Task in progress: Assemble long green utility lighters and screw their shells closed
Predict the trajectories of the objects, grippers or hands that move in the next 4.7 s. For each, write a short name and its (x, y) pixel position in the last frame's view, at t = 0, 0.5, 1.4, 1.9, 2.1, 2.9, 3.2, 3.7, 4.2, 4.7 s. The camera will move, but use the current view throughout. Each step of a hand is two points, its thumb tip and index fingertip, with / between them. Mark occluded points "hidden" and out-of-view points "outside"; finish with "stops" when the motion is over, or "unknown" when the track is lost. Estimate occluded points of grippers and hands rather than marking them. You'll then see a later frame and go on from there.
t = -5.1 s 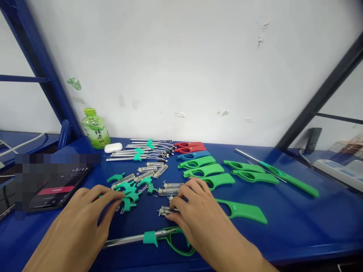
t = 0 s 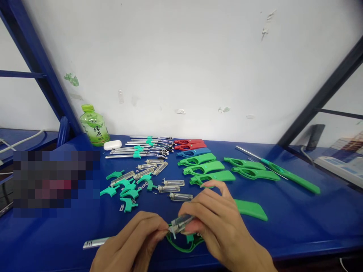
green lighter body with metal tube: (181, 247) (189, 233) (199, 230) (200, 231) (201, 231) (200, 231) stops
clear lighter fuel tank: (181, 223) (212, 212) (211, 218) (207, 221) (207, 220) (210, 221) (208, 222) stops
right hand: (188, 216)/(182, 219) (200, 217)/(207, 219) (215, 205)/(218, 223) (212, 211)/(214, 227) (212, 211)/(213, 226) (206, 217)/(205, 225) (206, 218)/(203, 226) (206, 221)/(201, 226) (205, 223)/(199, 225) (205, 227)/(199, 227)

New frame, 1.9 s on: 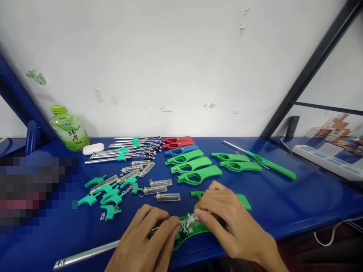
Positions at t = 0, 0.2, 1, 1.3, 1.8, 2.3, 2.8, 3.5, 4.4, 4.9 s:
green lighter body with metal tube: (181, 233) (182, 232) (181, 232) (181, 232) (181, 233) (181, 234) (181, 235) (181, 232) (180, 233) (174, 232)
left hand: (168, 225)/(180, 225) (168, 227)/(180, 227) (167, 228)/(180, 224) (167, 227)/(181, 225) (167, 230)/(181, 226) (166, 227)/(180, 228) (166, 230)/(180, 230) (165, 225)/(179, 219) (166, 230)/(175, 231) (164, 230)/(170, 227)
right hand: (196, 209)/(199, 225) (197, 209)/(199, 224) (191, 216)/(191, 224) (190, 217)/(190, 224) (190, 220)/(187, 224) (190, 222)/(186, 224) (189, 226)/(185, 226) (194, 206)/(188, 209) (188, 216)/(191, 219) (189, 222)/(183, 222)

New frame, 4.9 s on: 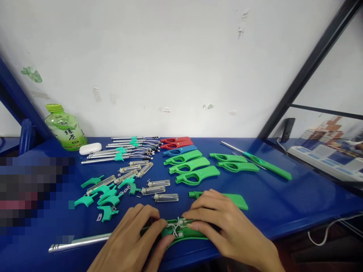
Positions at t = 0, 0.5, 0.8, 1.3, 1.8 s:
left hand: (162, 231)/(168, 228) (167, 236)/(174, 224) (169, 234)/(176, 225) (164, 233)/(173, 230) (165, 235)/(173, 229)
right hand: (187, 223)/(181, 223) (188, 221)/(180, 223) (187, 226)/(180, 223) (187, 225)/(177, 222) (188, 230)/(190, 225)

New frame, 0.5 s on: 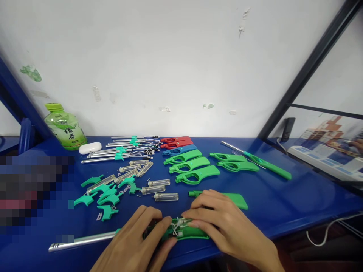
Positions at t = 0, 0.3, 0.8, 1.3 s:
right hand: (188, 220)/(180, 223) (187, 226)/(180, 222) (187, 224)/(177, 221) (188, 229)/(190, 224)

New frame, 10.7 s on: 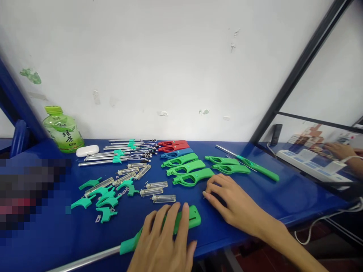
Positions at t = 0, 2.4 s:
right hand: (205, 192)/(206, 200) (199, 198)/(202, 199)

